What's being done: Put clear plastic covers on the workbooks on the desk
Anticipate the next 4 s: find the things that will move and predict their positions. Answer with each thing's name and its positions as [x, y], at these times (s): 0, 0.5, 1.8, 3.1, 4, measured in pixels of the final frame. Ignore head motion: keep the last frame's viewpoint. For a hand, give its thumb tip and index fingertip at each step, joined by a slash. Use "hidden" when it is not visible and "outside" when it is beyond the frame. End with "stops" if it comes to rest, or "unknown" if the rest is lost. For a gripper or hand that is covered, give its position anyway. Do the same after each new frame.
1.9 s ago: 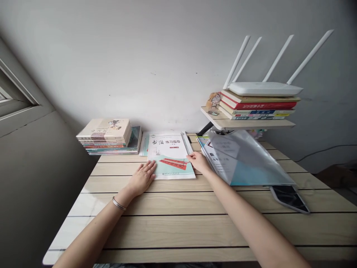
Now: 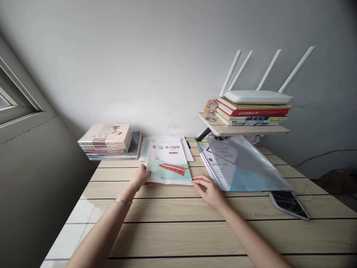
white and teal calligraphy workbook: [168, 162] [170, 169] [171, 163] [170, 162] [169, 158]
left hand: [148, 170]/[148, 171] [144, 154]/[147, 153] [142, 182]/[146, 182] [139, 181]/[143, 181] [146, 159]/[144, 157]
right hand: [195, 183]/[191, 184] [191, 187]/[189, 185] [146, 184]/[147, 184] [204, 177]/[202, 179] [206, 179]/[204, 182]

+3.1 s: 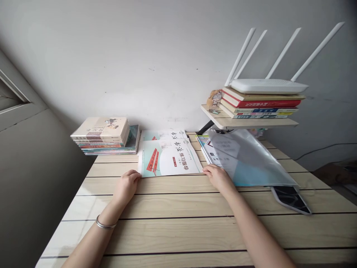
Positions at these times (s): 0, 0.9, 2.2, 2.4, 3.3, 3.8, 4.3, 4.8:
left hand: [137, 176]/[142, 177] [144, 154]/[142, 152] [161, 182]/[164, 175] [156, 187]/[163, 181] [150, 184]/[150, 185] [144, 183]/[143, 184] [147, 181]/[142, 180] [144, 177]/[142, 180]
right hand: [205, 171]/[202, 174] [206, 174]/[205, 177] [190, 171]/[185, 164] [190, 172]/[187, 162] [163, 183]/[161, 184] [192, 181]/[190, 182] [192, 180]/[189, 180] [184, 167]/[187, 165]

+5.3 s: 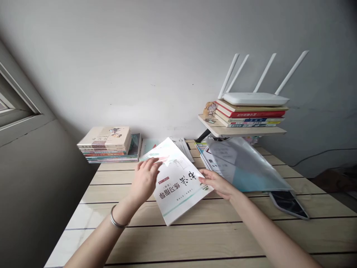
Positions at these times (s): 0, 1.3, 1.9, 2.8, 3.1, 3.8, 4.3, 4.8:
white and teal calligraphy workbook: [175, 179] [173, 200] [174, 162] [170, 154] [169, 152] [166, 151] stops
left hand: [155, 172]/[163, 166] [137, 171]/[137, 169] [147, 168]/[145, 165] [144, 164]/[142, 157] [144, 161]/[146, 157] [142, 163]/[145, 165] stops
right hand: [196, 178]/[195, 176] [199, 186]/[200, 189] [198, 160]/[199, 161] [196, 159]/[196, 158] [191, 157]/[192, 155] [189, 155]/[188, 155] stops

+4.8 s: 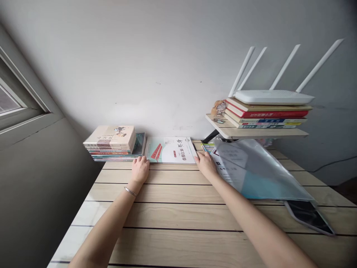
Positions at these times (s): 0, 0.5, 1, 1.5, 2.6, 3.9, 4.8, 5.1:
left hand: [147, 163]/[150, 165] [156, 162]/[158, 163] [162, 162]/[168, 159] [148, 164]/[153, 161] [163, 148]/[162, 143] [146, 167]/[147, 161] [144, 167]/[144, 161] [145, 164]/[146, 161]
right hand: [195, 158]/[194, 155] [191, 163]/[188, 161] [188, 163]/[184, 160] [188, 163]/[184, 159] [167, 146]/[167, 141] [194, 164]/[194, 156] [198, 164]/[195, 160] [198, 163]/[195, 160]

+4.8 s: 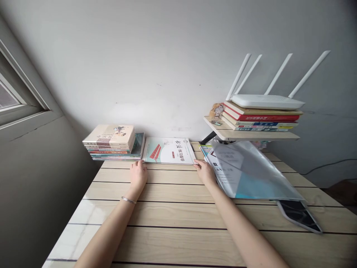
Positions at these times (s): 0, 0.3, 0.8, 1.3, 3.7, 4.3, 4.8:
blue and white math workbook: [247, 172] [247, 172] [247, 172] [247, 172] [206, 204] [167, 221] [167, 218]
bunch of clear plastic covers: [253, 168] [253, 168] [253, 168] [253, 168] [253, 168] [253, 168] [248, 178]
left hand: [143, 167]/[143, 161] [144, 164]/[145, 160] [143, 162]/[145, 163] [159, 165]/[163, 160] [142, 189]/[146, 182] [141, 191]/[136, 198] [140, 190]/[134, 198]
right hand: [196, 165]/[193, 161] [196, 164]/[193, 161] [195, 164]/[192, 162] [190, 165]/[186, 162] [194, 190]/[194, 196] [181, 190]/[177, 184] [224, 191]/[223, 190]

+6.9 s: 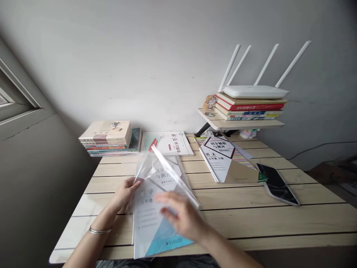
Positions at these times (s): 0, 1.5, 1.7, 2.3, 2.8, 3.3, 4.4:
clear plastic book cover: [162, 203] [154, 203] [157, 204] [159, 203] [183, 211] [208, 205] [193, 205]
bunch of clear plastic covers: [168, 195] [241, 160] [234, 160] stops
left hand: [143, 181]/[144, 183] [138, 178]/[140, 183] [136, 176]/[139, 187] [135, 175]/[140, 185] [129, 185]/[127, 189] [140, 189]/[141, 189] unknown
right hand: [161, 207]/[157, 199] [245, 146]/[244, 146] [224, 145]/[227, 140] [140, 180]/[145, 183] [230, 162]/[236, 164] unknown

